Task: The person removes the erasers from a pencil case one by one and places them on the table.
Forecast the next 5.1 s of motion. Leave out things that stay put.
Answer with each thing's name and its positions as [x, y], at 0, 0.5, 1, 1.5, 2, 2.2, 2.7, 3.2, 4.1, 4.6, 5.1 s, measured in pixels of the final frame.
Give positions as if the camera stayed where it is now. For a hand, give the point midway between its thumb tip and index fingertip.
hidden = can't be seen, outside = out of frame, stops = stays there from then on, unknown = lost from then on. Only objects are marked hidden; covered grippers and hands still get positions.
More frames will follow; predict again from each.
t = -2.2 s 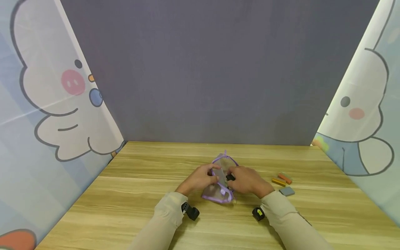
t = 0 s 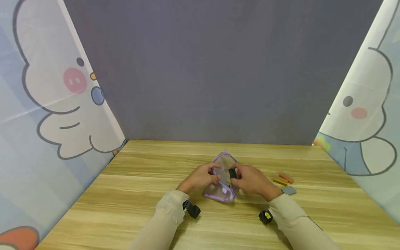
black eraser: [233, 174] [233, 174] [235, 173] [236, 172] [236, 172] [235, 173] [238, 172] [242, 171] [248, 169] [252, 170] [255, 169]
right hand: [232, 177] [232, 177] [235, 176] [235, 176] [235, 176] [235, 176] [238, 176] [242, 175] [248, 173] [252, 174] [256, 173]

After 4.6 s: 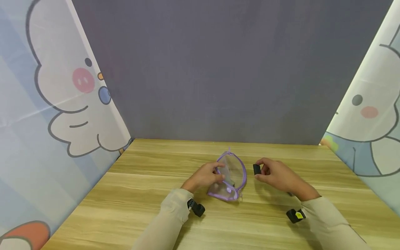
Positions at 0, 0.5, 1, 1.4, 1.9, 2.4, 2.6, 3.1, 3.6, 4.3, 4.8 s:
black eraser: [257, 169] [260, 168] [266, 169] [269, 171] [273, 173] [277, 173] [278, 174] [279, 176] [279, 179] [278, 186] [278, 189]
right hand: [257, 173] [261, 172] [266, 173] [270, 175] [274, 176] [278, 177] [279, 178] [280, 181] [280, 185] [280, 191] [281, 194]

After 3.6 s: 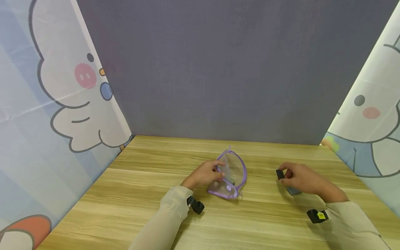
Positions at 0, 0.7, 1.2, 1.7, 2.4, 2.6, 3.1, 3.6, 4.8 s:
black eraser: [280, 174] [279, 181] [279, 184] [279, 185] [280, 187] [280, 187] [279, 189] stops
right hand: [281, 180] [281, 186] [282, 189] [281, 190] [282, 192] [282, 191] [280, 188] [275, 184] [258, 180]

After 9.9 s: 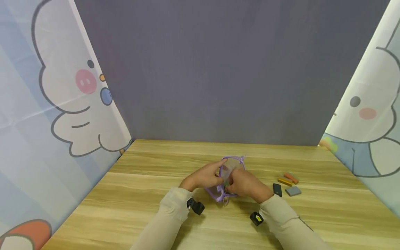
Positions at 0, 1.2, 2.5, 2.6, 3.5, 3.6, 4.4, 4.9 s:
green eraser: [227, 188] [229, 187] [236, 176] [236, 175] [237, 175] [237, 175] [244, 173] [250, 174]
right hand: [232, 195] [232, 188] [238, 179] [238, 178] [239, 178] [239, 177] [246, 176] [253, 176]

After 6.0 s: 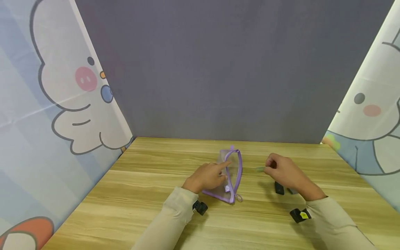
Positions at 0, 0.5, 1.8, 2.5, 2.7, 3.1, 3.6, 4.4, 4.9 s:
green eraser: [262, 169] [265, 169] [273, 170] [273, 171] [273, 171] [272, 174] stops
right hand: [268, 170] [271, 171] [279, 172] [279, 173] [278, 174] [279, 176] [282, 179] [279, 182] [280, 181]

